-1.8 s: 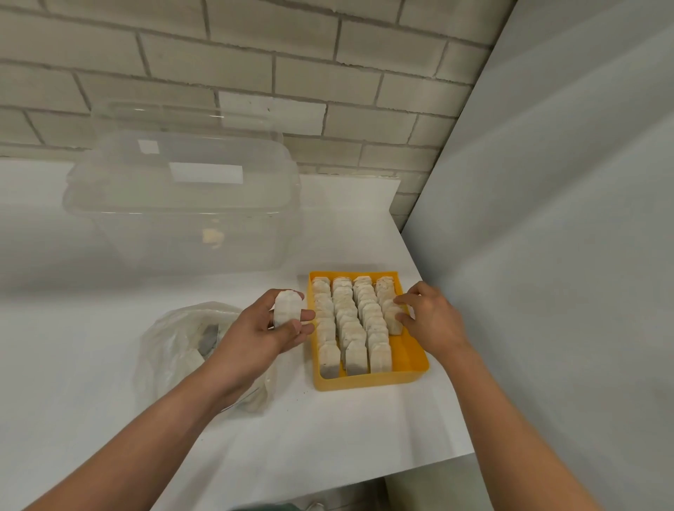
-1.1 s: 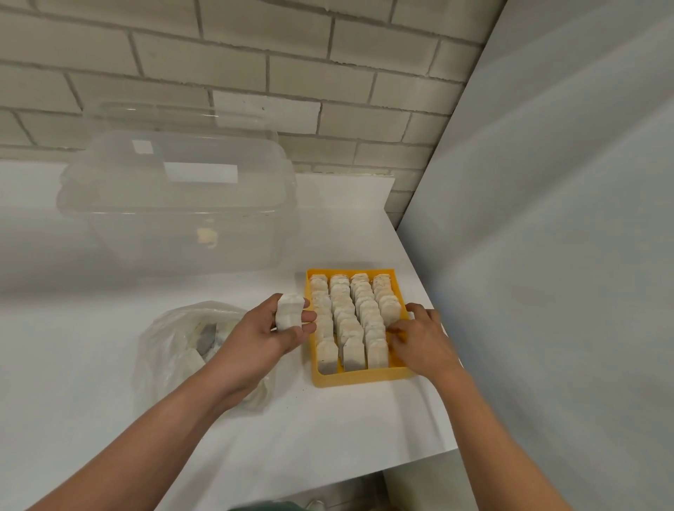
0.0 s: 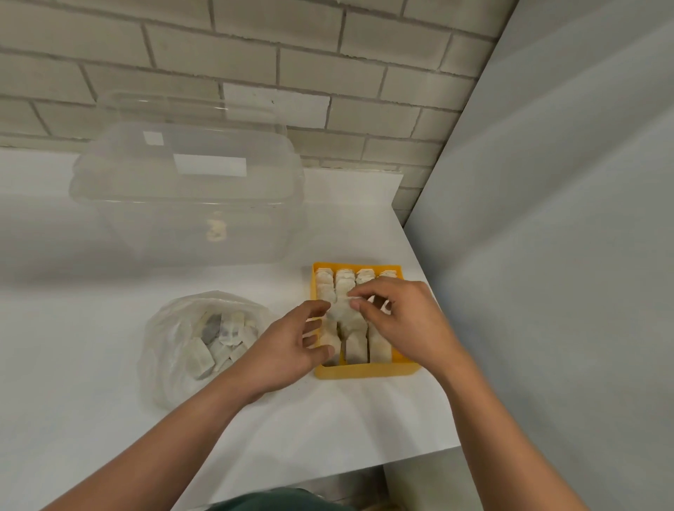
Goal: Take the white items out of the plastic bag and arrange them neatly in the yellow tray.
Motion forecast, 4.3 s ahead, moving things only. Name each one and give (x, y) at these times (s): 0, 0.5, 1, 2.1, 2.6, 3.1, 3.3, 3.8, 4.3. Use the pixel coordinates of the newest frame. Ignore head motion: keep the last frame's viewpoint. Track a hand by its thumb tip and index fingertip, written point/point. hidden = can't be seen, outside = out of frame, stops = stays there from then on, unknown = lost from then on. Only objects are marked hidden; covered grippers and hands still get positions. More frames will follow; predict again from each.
clear plastic bag: (203, 346) (203, 346) (203, 346) (203, 346) (203, 346) (214, 348) (222, 342) (222, 345) (213, 338)
white tea bag: (343, 311) (400, 311) (398, 316) (397, 313) hidden hidden hidden hidden hidden
bunch of white tea bags: (216, 346) (216, 346) (216, 346) (216, 346) (216, 346) (216, 346) (216, 346) (216, 346) (204, 333)
left hand: (332, 347)/(331, 305) (336, 361)/(323, 309) (336, 361)/(333, 313) (335, 363)/(329, 314) (269, 331)/(279, 310) (176, 360)/(181, 326) (150, 355)/(188, 320) (176, 368)/(189, 311) (168, 362)/(178, 306)
right hand: (355, 299)/(347, 295) (412, 299)/(407, 298) (402, 310)/(397, 294) (396, 321)/(397, 323) (355, 305)/(351, 297) (228, 352)/(224, 359) (249, 334)/(248, 329) (239, 329)/(232, 311) (225, 329)/(218, 333)

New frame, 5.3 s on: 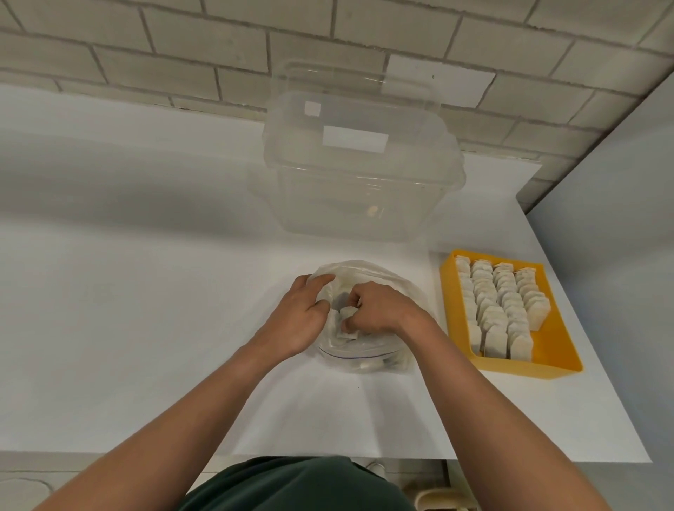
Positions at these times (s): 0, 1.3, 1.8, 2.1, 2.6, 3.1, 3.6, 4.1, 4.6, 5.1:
clear plastic bag: (363, 318) (383, 321) stops
bunch of white tea bags: (345, 319) (370, 269) (355, 285) (359, 282) (379, 280) (394, 278) (406, 278) (422, 285) (429, 289) (429, 291)
white tea bag: hidden hidden hidden hidden (406, 271) (429, 267) (441, 274) (478, 271) (555, 318) (542, 319)
left hand: (318, 300)/(332, 273) (338, 258)/(347, 244) (356, 271)/(375, 276) (359, 266)/(380, 274) (390, 280)/(401, 273) (412, 282)/(417, 275) (423, 283)/(425, 279) (434, 277)/(441, 284) (440, 278)/(444, 281) (439, 285)/(445, 286)
right hand: (347, 328)/(347, 313) (375, 272)/(371, 261) (360, 281)/(370, 255) (357, 304)/(360, 276) (419, 263)/(413, 260) (440, 252)/(433, 256) (455, 256)/(445, 250) (502, 259)/(492, 258) (580, 312)/(565, 311) (556, 310)/(544, 305)

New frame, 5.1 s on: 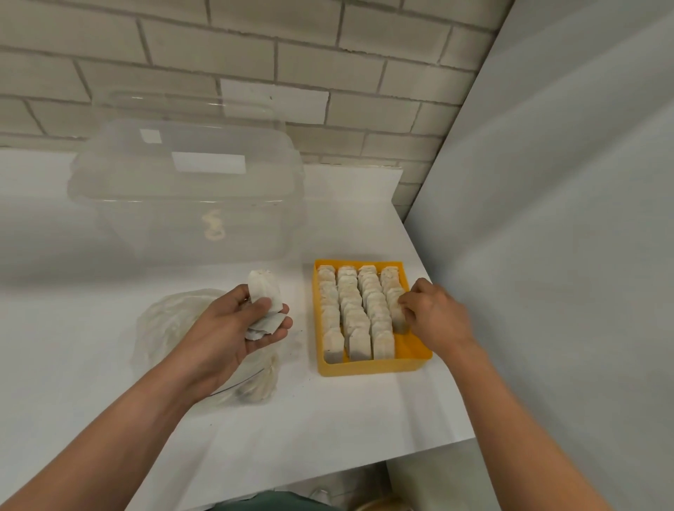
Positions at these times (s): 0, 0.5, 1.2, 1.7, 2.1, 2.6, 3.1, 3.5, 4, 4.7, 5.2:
bunch of white tea bags: (265, 308) (271, 306) (289, 322) (285, 330) (287, 318) (288, 313) (287, 312) (290, 314) (293, 314) (276, 311) (282, 330)
white tea bag: hidden hidden (301, 302) (313, 313) (387, 278) (402, 325) (400, 321) (401, 319) hidden hidden hidden
left hand: (267, 301)/(278, 300) (273, 312)/(284, 303) (293, 321)/(302, 317) (295, 338)/(305, 319) (294, 332)/(298, 304) (289, 323)/(302, 300) (293, 318)/(296, 296) (291, 320)/(299, 299) (300, 316)/(301, 296) (290, 308)/(294, 295) (296, 295)/(314, 300)
right hand: (408, 303)/(401, 300) (401, 320)/(404, 317) (325, 276)/(315, 261) (321, 296)/(314, 295) (402, 272)/(397, 270) (405, 311)/(400, 311) (403, 322)/(410, 323) (396, 331)/(399, 335) (346, 304)/(343, 300) (316, 331)/(317, 285) (330, 304)/(319, 300)

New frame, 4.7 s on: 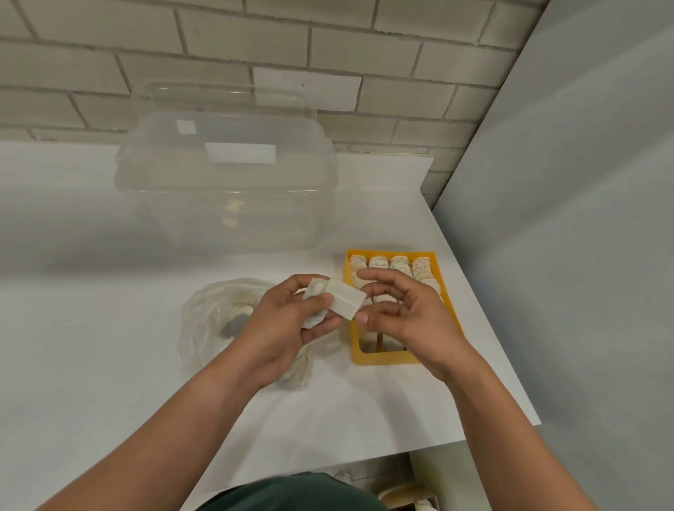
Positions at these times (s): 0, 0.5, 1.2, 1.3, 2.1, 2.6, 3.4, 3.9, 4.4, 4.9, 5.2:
bunch of white tea bags: (316, 300) (323, 319) (336, 316) (340, 313) hidden hidden hidden hidden hidden hidden hidden
white tea bag: (345, 298) (344, 304) (364, 294) (382, 289) (436, 318) (436, 315) (436, 313) hidden hidden hidden hidden
white tea bag: hidden hidden hidden hidden (339, 304) (336, 300) (345, 300) (351, 311) (356, 274) (379, 305) (437, 293)
left hand: (330, 298)/(333, 285) (337, 285)/(353, 290) (352, 308)/(358, 300) (343, 317)/(353, 292) (343, 308)/(350, 291) (340, 312)/(347, 294) (344, 319)/(352, 292) (346, 315)/(351, 289) (350, 292)/(351, 282) (369, 311)/(373, 291) (385, 338)/(368, 284)
right hand: (356, 321)/(357, 276) (370, 294)/(360, 290) (381, 284)/(370, 278) (398, 282)/(388, 273) (443, 305)/(438, 303) (444, 305)/(445, 294) (430, 303)/(427, 300) (365, 308)/(354, 293) (363, 290)/(365, 279) (392, 292)/(386, 288) (451, 287)/(444, 286)

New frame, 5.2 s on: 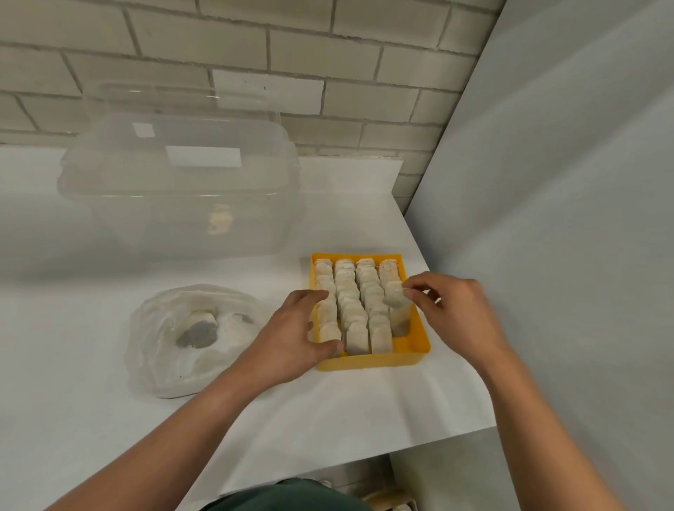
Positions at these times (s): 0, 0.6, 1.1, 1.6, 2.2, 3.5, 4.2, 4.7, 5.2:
clear plastic bag: (198, 339) (198, 339) (198, 339) (198, 339) (198, 339) (204, 340) (196, 338) (185, 344) (175, 347)
white tea bag: (397, 295) (404, 323) (401, 328) (401, 321) stops
bunch of white tea bags: (198, 330) (198, 330) (198, 330) (198, 330) hidden (188, 328) (182, 333) (174, 339) (181, 329)
left hand: (343, 342)/(329, 288) (342, 354)/(320, 297) (338, 355)/(318, 294) (337, 355)/(320, 297) (274, 329)/(281, 305) (164, 347)/(178, 299) (151, 339)/(164, 293) (123, 331)/(161, 300) (133, 322)/(161, 300)
right hand: (409, 289)/(403, 288) (408, 311)/(406, 310) (405, 316)/(408, 312) (397, 322)/(408, 337) (348, 319)/(342, 312) (182, 342)/(185, 308) (175, 353)/(172, 325) (162, 355)/(161, 333) (173, 335)/(177, 320)

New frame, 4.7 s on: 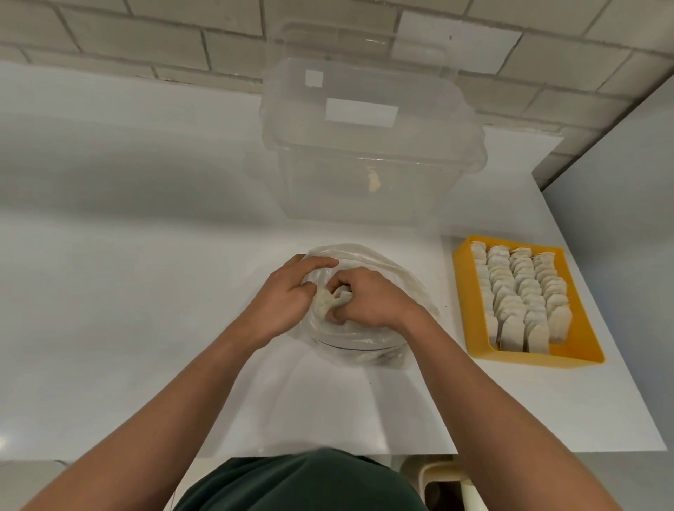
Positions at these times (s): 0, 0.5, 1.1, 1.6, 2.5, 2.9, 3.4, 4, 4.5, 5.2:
clear plastic bag: (363, 311) (361, 313) (387, 313) stops
bunch of white tea bags: (336, 300) (351, 294) (368, 269) (381, 274) (424, 266) (449, 266) (457, 275) (470, 288) (468, 289) (476, 283)
white tea bag: hidden hidden hidden hidden (464, 270) (487, 274) (493, 285) (584, 316) (563, 332) hidden
left hand: (303, 288)/(337, 263) (318, 281)/(340, 263) (360, 257)/(384, 254) (382, 262)/(394, 260) (449, 290)/(447, 271) (479, 294)/(482, 272) (486, 304)/(489, 283) (490, 309)/(489, 298) (493, 306)/(483, 300) (513, 307)/(502, 292)
right hand: (332, 316)/(327, 293) (351, 300)/(349, 284) (353, 277)/(371, 239) (400, 286)/(410, 264) (482, 270)/(487, 252) (507, 256)/(499, 237) (513, 272)/(502, 272) (612, 307)/(600, 303) (579, 315)/(565, 313) (559, 278)/(550, 272)

